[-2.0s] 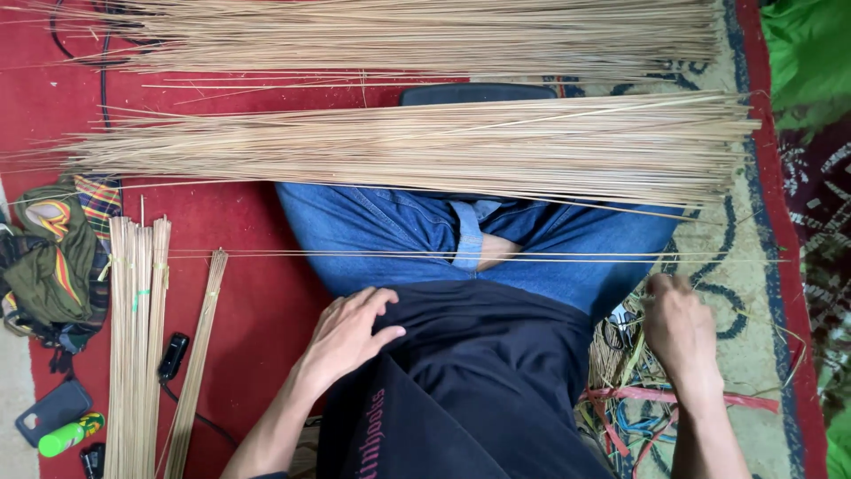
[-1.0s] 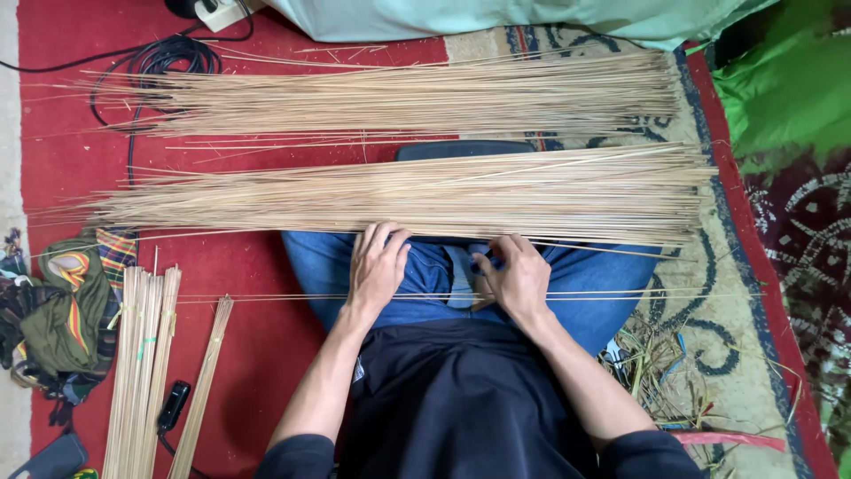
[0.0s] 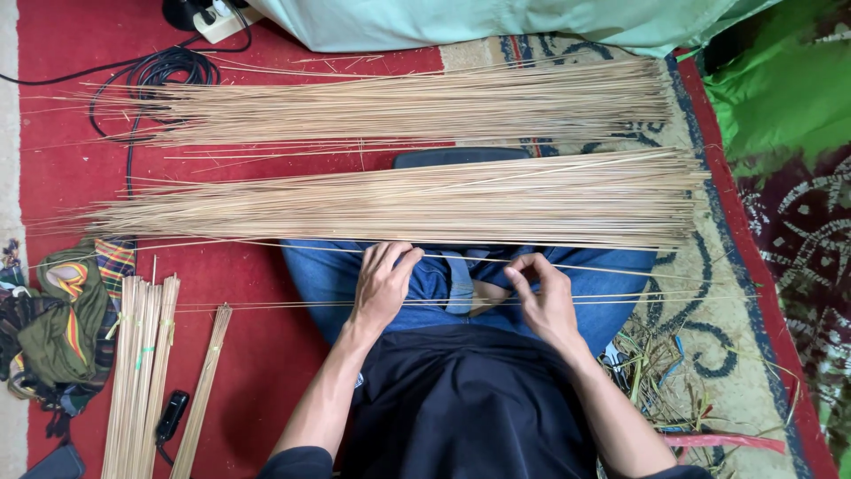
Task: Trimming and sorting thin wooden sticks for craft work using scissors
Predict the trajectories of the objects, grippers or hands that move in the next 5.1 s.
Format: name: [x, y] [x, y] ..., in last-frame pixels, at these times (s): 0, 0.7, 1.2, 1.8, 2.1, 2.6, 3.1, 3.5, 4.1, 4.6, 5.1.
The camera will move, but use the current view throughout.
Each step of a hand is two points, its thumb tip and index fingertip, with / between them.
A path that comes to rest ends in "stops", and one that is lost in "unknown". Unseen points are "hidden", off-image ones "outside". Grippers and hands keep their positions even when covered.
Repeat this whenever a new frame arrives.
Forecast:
small bunch of thin wooden sticks: [428, 302] [410, 278] [411, 286] [409, 288] [411, 288] [413, 290] [412, 292] [410, 295] stops
left hand: [415, 259]/[422, 255] [419, 277]/[431, 268] [422, 284]/[431, 280] [423, 289]/[435, 285] [422, 288]/[434, 285] [426, 289]/[436, 285] [427, 292]/[440, 288] [425, 295]/[438, 291] [424, 299]/[438, 295] stops
right hand: [508, 270]/[512, 272] [690, 271]/[693, 272] [634, 269]/[642, 268] [588, 266]/[588, 275] [643, 266]/[635, 271] [709, 277]/[812, 310] [566, 276]/[574, 281] [593, 273]/[597, 283] [708, 287]/[690, 290] [581, 279]/[589, 284] [661, 270]/[661, 281]

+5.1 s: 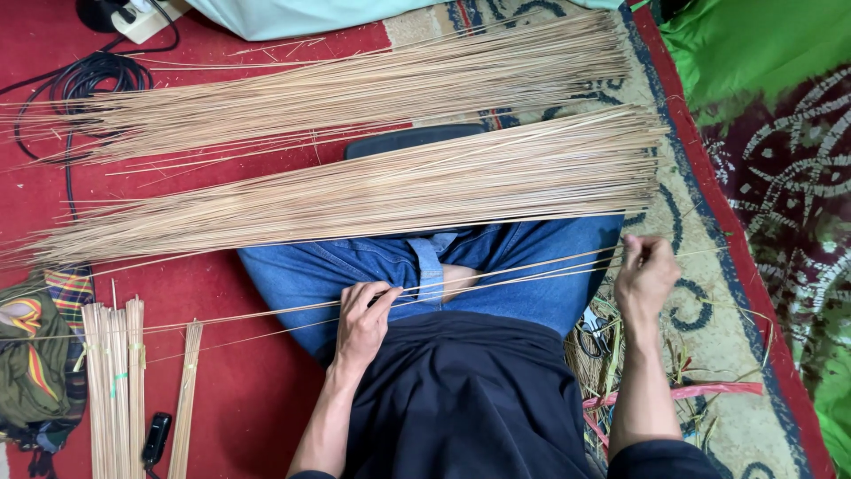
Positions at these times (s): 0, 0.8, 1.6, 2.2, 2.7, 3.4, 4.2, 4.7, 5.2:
small bunch of thin wooden sticks: [380, 295] [383, 293] [418, 283] [434, 284] [455, 282] [467, 280] stops
black-handled scissors: [593, 329] [593, 329] [593, 329] [593, 329] [593, 329] [601, 318] [661, 309] [665, 294] [685, 299]
left hand: [390, 296]/[402, 292] [393, 291]/[402, 286] [464, 282]/[461, 265] [505, 274]/[505, 274] [533, 273]/[532, 269] stops
right hand: [630, 233]/[632, 245] [700, 233]/[743, 224] [601, 257]/[600, 250] [584, 266]/[582, 266] [712, 282]/[694, 299] [606, 324]/[603, 319] [672, 300]/[662, 298] [651, 304]/[665, 292] [689, 311]/[722, 296]

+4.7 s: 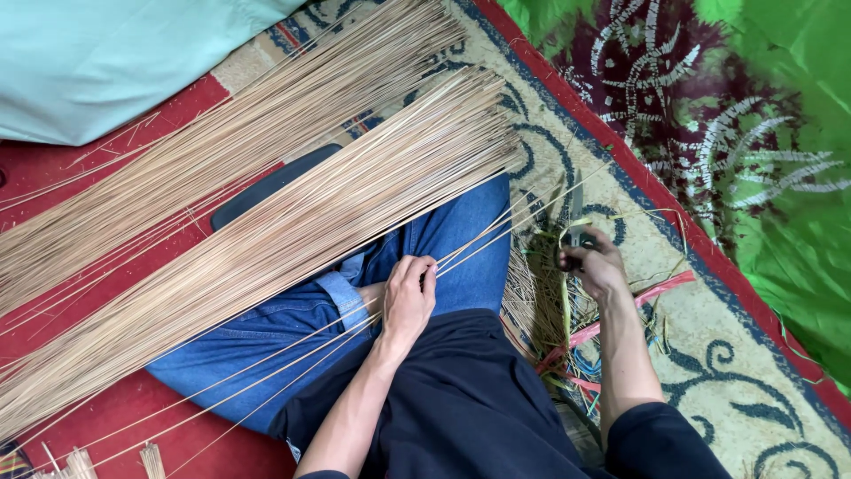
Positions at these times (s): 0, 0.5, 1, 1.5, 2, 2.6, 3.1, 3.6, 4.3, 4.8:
small bunch of thin wooden sticks: [372, 306] [375, 307] [373, 310] [374, 309] [370, 307] [375, 302] [365, 310] [357, 315] [362, 322] [366, 319]
black-handled scissors: [574, 233] [585, 235] [636, 253] [590, 256] [548, 253] [481, 278] [468, 278] [488, 279] [483, 258] [504, 243]
left hand: [434, 266]/[434, 264] [434, 267]/[434, 265] [432, 270]/[436, 266] [428, 265]/[432, 256] [426, 257]/[427, 251] [451, 261]/[446, 254] [422, 276]/[424, 271] [408, 265]/[414, 261] [420, 283]/[431, 275] [416, 279]/[429, 270]
right hand: [566, 247]/[574, 230] [592, 245]/[615, 218] [658, 269]/[650, 249] [646, 230]/[634, 226] [561, 252]/[577, 256] [493, 274]/[509, 266] [484, 301]/[498, 270] [491, 287]/[505, 293] [506, 272]/[490, 262] [527, 259]/[510, 249]

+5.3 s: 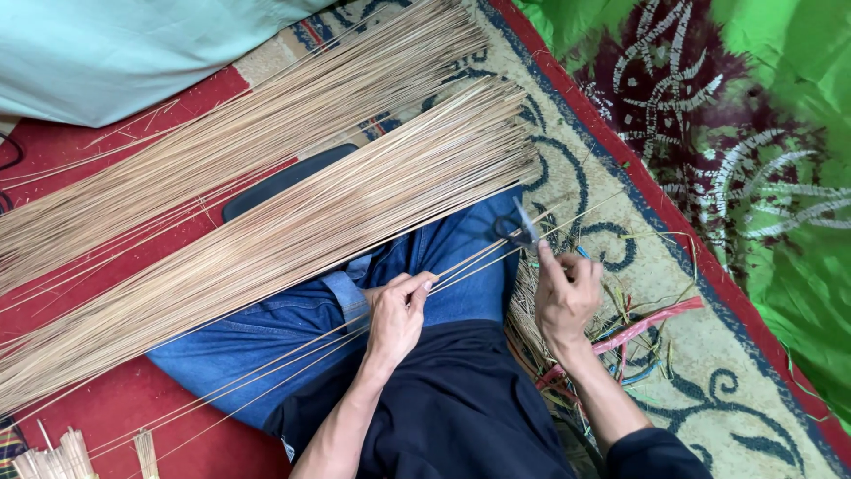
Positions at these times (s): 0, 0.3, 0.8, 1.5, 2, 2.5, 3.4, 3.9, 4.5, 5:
small bunch of thin wooden sticks: [370, 318] [370, 316] [374, 317] [374, 316] [376, 317] [380, 313] [390, 313] stops
black-handled scissors: [536, 238] [545, 237] [504, 263] [490, 270] [503, 265] [501, 265] [495, 269] [527, 247] [530, 244] [495, 271]
left hand: [426, 281]/[439, 274] [425, 281]/[436, 275] [429, 278]/[442, 273] [428, 279]/[438, 273] [440, 277]/[442, 274] [458, 254]/[462, 256] [469, 255]/[480, 251] stops
right hand: [555, 260]/[543, 248] [566, 257]/[552, 244] [530, 282]/[510, 270] [516, 285]/[497, 276] [515, 277]/[505, 266] [513, 278]/[503, 266] [517, 285]/[499, 271] [546, 263]/[531, 249] [550, 261]/[536, 250] [518, 287]/[503, 276]

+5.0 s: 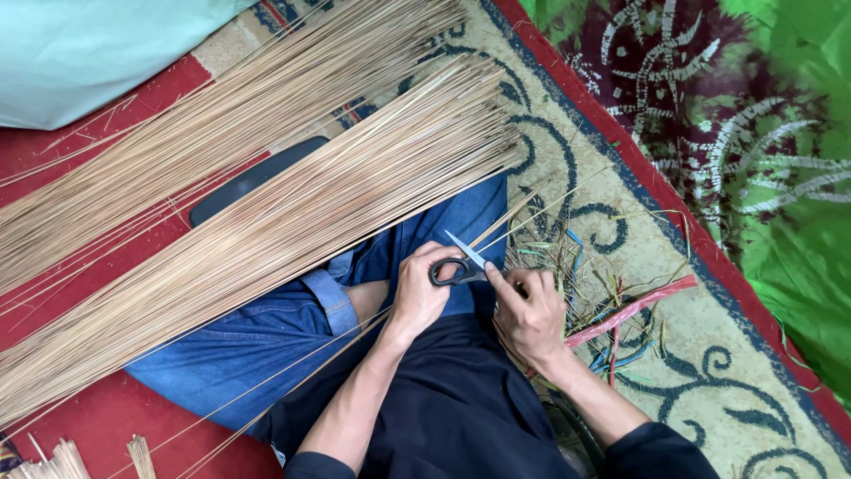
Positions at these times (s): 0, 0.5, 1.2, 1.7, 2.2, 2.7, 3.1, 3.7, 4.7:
black-handled scissors: [483, 267] [521, 230] [531, 226] [506, 254] [564, 247] [517, 241] [481, 274] [475, 272] [543, 215]
left hand: [456, 258]/[467, 255] [456, 261]/[467, 258] [457, 259]/[467, 254] [457, 260]/[468, 256] [451, 262]/[461, 258] [458, 263]/[470, 259] [455, 264]/[463, 261] [454, 263]/[461, 262] [414, 297]/[421, 298]
right hand: [507, 283]/[491, 272] [542, 250]/[530, 240] [555, 242]/[542, 233] [538, 256]/[524, 246] [565, 258]/[567, 249] [540, 258]/[526, 249] [500, 288]/[486, 277] [493, 287]/[480, 276] [540, 215]/[539, 210]

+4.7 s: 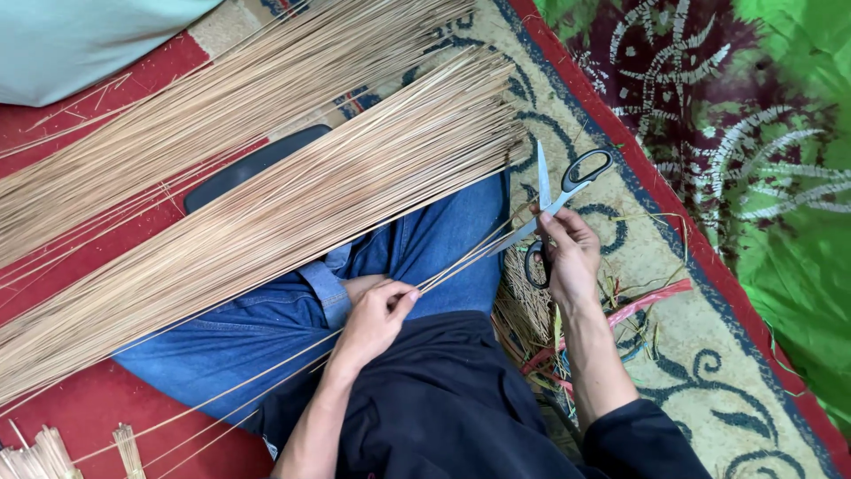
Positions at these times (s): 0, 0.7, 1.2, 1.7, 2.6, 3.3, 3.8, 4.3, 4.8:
small bunch of thin wooden sticks: [362, 321] [354, 326] [351, 319] [350, 322] [353, 322] [362, 319] [367, 317] [371, 318] [378, 311]
black-handled scissors: [547, 214] [501, 245] [490, 246] [497, 248] [513, 243] [524, 243] [485, 270] [525, 247] [497, 270]
left hand: [414, 293]/[420, 293] [391, 295]/[400, 297] [388, 289]/[397, 290] [387, 290]/[397, 289] [393, 292]/[399, 289] [408, 285]/[416, 285] [413, 281]/[421, 282] [419, 285]/[425, 285] [423, 281]/[429, 281]
right hand: [543, 214]/[543, 209] [500, 266]/[502, 263] [493, 266]/[494, 261] [496, 268]/[499, 265] [513, 264]/[514, 262] [524, 261]/[526, 258] [489, 287]/[492, 282] [527, 261]/[530, 262] [508, 286]/[506, 284]

